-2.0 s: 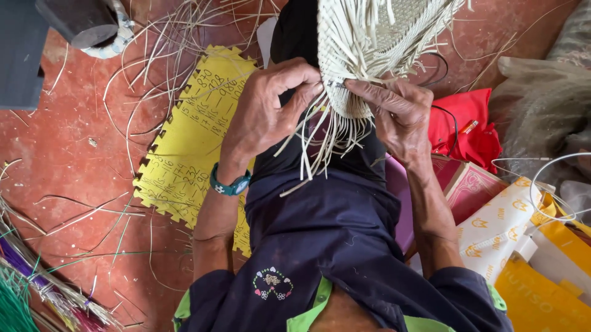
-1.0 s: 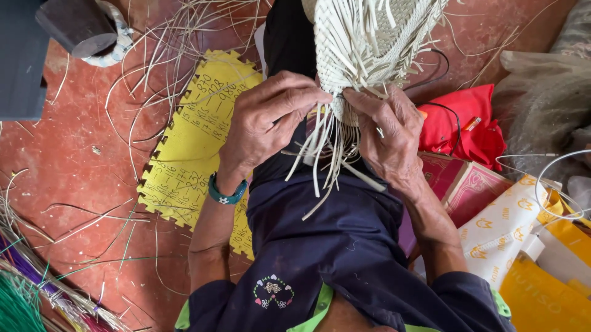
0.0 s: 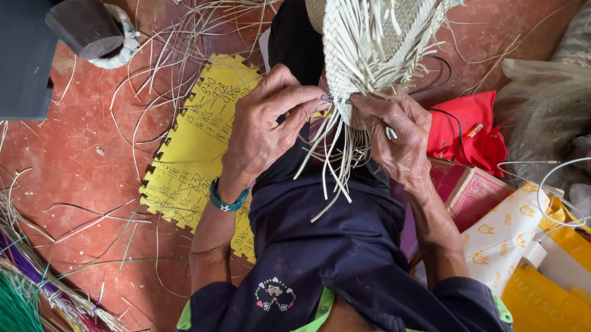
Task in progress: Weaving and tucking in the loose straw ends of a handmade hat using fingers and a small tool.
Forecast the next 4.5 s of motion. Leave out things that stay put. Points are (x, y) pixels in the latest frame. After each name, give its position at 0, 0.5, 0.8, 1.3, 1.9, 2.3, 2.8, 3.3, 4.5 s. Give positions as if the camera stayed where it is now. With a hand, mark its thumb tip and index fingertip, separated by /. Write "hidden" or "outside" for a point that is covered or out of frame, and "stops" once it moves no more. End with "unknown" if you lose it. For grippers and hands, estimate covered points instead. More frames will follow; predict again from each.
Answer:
woven straw hat: (377, 48) (372, 49) (367, 47) (364, 48) (359, 52) (357, 53) (354, 52) (356, 57) (363, 61)
orange-handled metal weaving tool: (331, 98) (324, 101) (423, 135) (418, 135) (407, 140) (399, 144) (405, 147) (415, 151) (440, 152)
left hand: (326, 104)/(324, 93) (325, 105)/(309, 92) (320, 102)/(306, 74) (324, 95)/(331, 82) (270, 70)/(275, 70) (294, 76)/(297, 70) (293, 73)/(295, 88) (293, 76)/(267, 105) (319, 103)/(314, 106)
right hand: (365, 104)/(357, 98) (360, 110)/(350, 105) (368, 124)/(336, 100) (352, 114)/(335, 100) (455, 83)/(445, 62) (343, 117)/(318, 103) (356, 119)/(321, 93) (363, 120)/(326, 97) (384, 125)/(335, 98)

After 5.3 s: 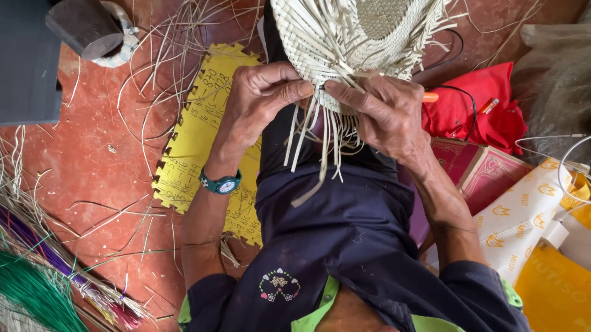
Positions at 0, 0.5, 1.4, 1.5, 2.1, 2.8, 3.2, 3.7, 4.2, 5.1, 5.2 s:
woven straw hat: (351, 41) (356, 44) (356, 47) (353, 47) (360, 48) (362, 48) (363, 49) (363, 49) (368, 49) (362, 51) (361, 51)
orange-handled metal weaving tool: (429, 97) (426, 100) (431, 90) (432, 89) (430, 96) (431, 101) (428, 103) (427, 99) (430, 99) (425, 107) (430, 110)
left hand: (310, 88)/(308, 95) (304, 91)/(306, 95) (312, 96)/(307, 101) (313, 99)/(316, 93) (317, 102)/(321, 87) (316, 131)/(328, 132) (312, 104)/(312, 99) (313, 98)/(313, 88) (310, 92)/(312, 83) (328, 94)/(307, 95) (320, 100)/(308, 98)
right hand: (363, 86)/(333, 84) (360, 88)/(329, 78) (360, 87)/(337, 90) (359, 88)/(335, 95) (348, 97)/(343, 98) (346, 94)/(340, 91) (345, 93)/(341, 95) (351, 93)/(350, 95) (355, 94)/(351, 95) (348, 92)/(348, 93) (353, 90)/(346, 86)

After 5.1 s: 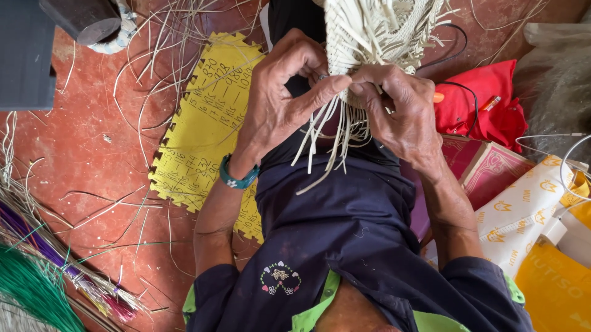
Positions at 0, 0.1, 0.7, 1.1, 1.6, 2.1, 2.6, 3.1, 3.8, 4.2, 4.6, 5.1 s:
woven straw hat: (377, 37) (377, 36) (374, 36) (376, 37) (360, 37) (357, 36) (357, 36) (360, 36) stops
orange-handled metal weaving tool: (438, 97) (443, 100) (451, 103) (450, 105) (477, 108) (443, 111) (439, 105) (441, 112) (458, 101) (439, 88) (439, 87) (440, 73)
left hand: (343, 80)/(319, 81) (333, 87)/(320, 84) (333, 80)/(321, 61) (336, 70)/(322, 85) (290, 56)/(294, 46) (292, 57)/(272, 78) (298, 61)/(287, 80) (306, 65)/(293, 82) (310, 70)/(304, 79) (312, 65)/(301, 80) (307, 69)/(296, 85) (315, 73)/(311, 82)
right hand: (359, 80)/(359, 81) (364, 79)/(358, 74) (363, 80)/(350, 75) (364, 83)/(349, 75) (401, 88)/(372, 67) (372, 88)/(341, 83) (363, 78)/(328, 66) (378, 86)/(329, 66) (365, 73)/(329, 63) (366, 66)/(341, 60) (363, 69)/(335, 67) (366, 66)/(341, 72)

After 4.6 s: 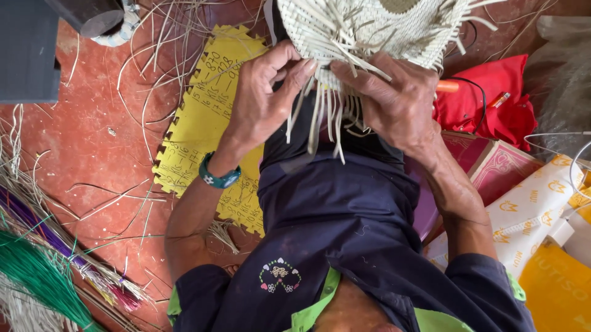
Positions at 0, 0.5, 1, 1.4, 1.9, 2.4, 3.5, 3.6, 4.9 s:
woven straw hat: (369, 31) (367, 29) (380, 33) (380, 32) (376, 28) (375, 30) (387, 28) stops
orange-handled metal weaving tool: (447, 86) (448, 72) (468, 111) (452, 118) (481, 72) (474, 74) (461, 80) (462, 81) (462, 88)
left hand: (310, 66)/(299, 83) (318, 71)/(314, 79) (323, 73)/(324, 73) (321, 68)/(317, 73) (310, 72)/(320, 61) (318, 73)/(310, 82) (320, 81)/(328, 70) (322, 79)/(335, 71) (318, 79)/(325, 69)
right hand: (368, 67)/(339, 65) (371, 64)/(345, 70) (393, 75)/(349, 60) (380, 83)/(349, 53) (382, 60)/(341, 59) (373, 62)/(347, 67) (362, 70)/(361, 69) (363, 71)/(361, 69) (370, 75)/(364, 79)

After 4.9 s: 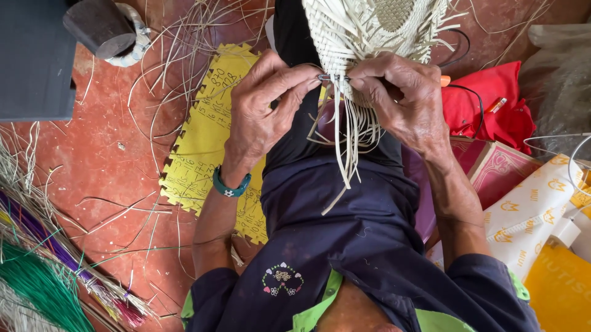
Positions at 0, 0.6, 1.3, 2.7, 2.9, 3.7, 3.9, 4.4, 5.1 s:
woven straw hat: (371, 32) (374, 33) (367, 34) (366, 42) (363, 41) (366, 40) (364, 39) (364, 37) (358, 32)
orange-handled metal weaving tool: (444, 80) (445, 81) (460, 96) hidden (474, 101) (455, 93) (449, 93) (441, 109) (442, 74)
left hand: (311, 78)/(317, 68) (326, 86)/(320, 69) (333, 83)/(322, 58) (323, 65)/(312, 71) (319, 65)/(295, 82) (311, 66)/(317, 65) (310, 69)/(310, 63) (312, 62)/(297, 81) (303, 66)/(292, 81)
right hand: (359, 72)/(354, 77) (358, 74)/(356, 76) (363, 75)/(347, 63) (439, 97)/(425, 79) (396, 77)/(354, 67) (381, 75)/(344, 61) (372, 72)/(340, 60) (379, 83)/(333, 57) (343, 62)/(320, 55)

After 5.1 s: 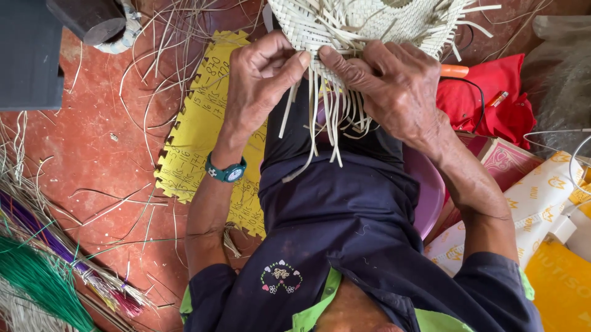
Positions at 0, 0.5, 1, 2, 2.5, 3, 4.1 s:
orange-handled metal weaving tool: (453, 70) (453, 56) (452, 62) (456, 64) (451, 71) (458, 73) (446, 84)
left hand: (305, 59)/(293, 75) (311, 67)/(306, 79) (301, 64)/(302, 73) (311, 69)/(311, 73) (307, 67)/(307, 70) (303, 70)/(305, 69) (305, 75)/(298, 83)
right hand: (347, 55)/(324, 47) (355, 58)/(332, 60) (359, 60)/(328, 52) (350, 65)/(334, 59) (367, 59)/(335, 56) (361, 58)/(326, 51) (360, 71)/(330, 67)

